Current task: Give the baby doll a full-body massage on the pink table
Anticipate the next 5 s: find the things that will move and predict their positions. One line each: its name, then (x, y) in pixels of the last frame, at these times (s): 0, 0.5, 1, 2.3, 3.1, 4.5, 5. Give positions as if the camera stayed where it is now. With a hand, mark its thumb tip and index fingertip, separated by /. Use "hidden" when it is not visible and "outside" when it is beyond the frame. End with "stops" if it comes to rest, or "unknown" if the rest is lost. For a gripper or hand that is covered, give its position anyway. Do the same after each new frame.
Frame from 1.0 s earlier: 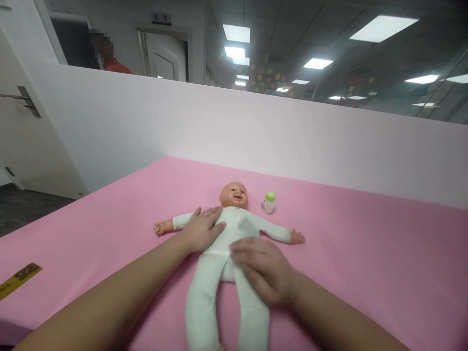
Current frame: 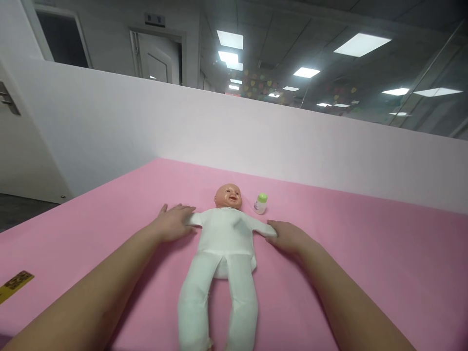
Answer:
left hand: (197, 226)/(195, 208) (182, 216)/(173, 211) (179, 204)/(180, 204) (172, 202)/(171, 202) (172, 203)/(171, 203) (170, 203)/(172, 203) (173, 206)/(173, 202)

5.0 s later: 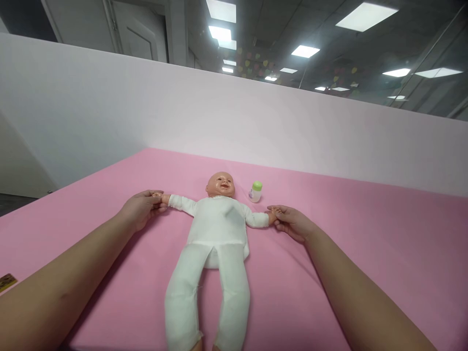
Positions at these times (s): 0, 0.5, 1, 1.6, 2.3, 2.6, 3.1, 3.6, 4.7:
right hand: (275, 214)/(271, 210) (272, 210)/(274, 216) (275, 213)/(270, 208) (273, 208)/(274, 215) (277, 220)/(276, 215) (275, 212)/(278, 217) (278, 215)/(274, 209) (276, 217)/(277, 219) (274, 216)/(277, 219)

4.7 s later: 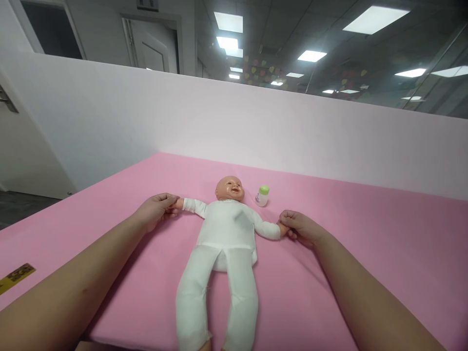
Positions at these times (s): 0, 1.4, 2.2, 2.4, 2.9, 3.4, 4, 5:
right hand: (281, 221)/(284, 224) (277, 219)/(273, 214) (270, 208)/(271, 209) (272, 207)/(274, 206) (254, 216)/(249, 202) (247, 228)/(237, 218) (273, 204)/(274, 203) (250, 230)/(239, 221)

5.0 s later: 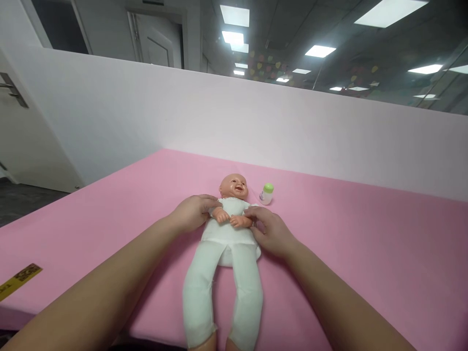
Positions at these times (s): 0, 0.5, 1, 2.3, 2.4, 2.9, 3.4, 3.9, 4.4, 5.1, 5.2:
left hand: (208, 215)/(223, 208) (210, 204)/(211, 198) (194, 193)/(192, 192) (211, 198)/(209, 194) (202, 191)/(200, 190) (195, 189)/(195, 192) (219, 209)/(219, 200) (219, 212)/(220, 206) (200, 192)/(197, 193) (195, 191)/(192, 189) unknown
right hand: (255, 227)/(244, 218) (263, 212)/(264, 200) (278, 208)/(282, 204) (262, 215)/(260, 204) (270, 209)/(270, 201) (279, 208)/(281, 204) (258, 219)/(249, 209) (251, 221)/(246, 212) (278, 199)/(279, 200) (278, 202)/(281, 197) (273, 204)/(276, 194)

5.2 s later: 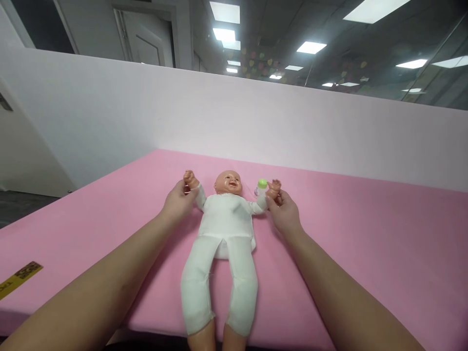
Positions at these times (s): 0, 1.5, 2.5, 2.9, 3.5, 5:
right hand: (267, 199)/(271, 189) (272, 203)/(273, 203) (246, 220)/(238, 212) (267, 198)/(272, 189) (274, 199)/(277, 194) (271, 200)/(273, 196)

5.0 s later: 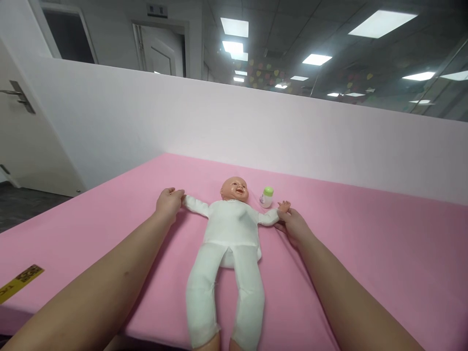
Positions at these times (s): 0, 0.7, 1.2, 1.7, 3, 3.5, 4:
right hand: (276, 209)/(279, 204) (275, 209)/(276, 205) (275, 210)/(276, 204) (274, 209)/(276, 204) (248, 222)/(240, 216) (278, 206)/(282, 200) (278, 209)/(285, 204)

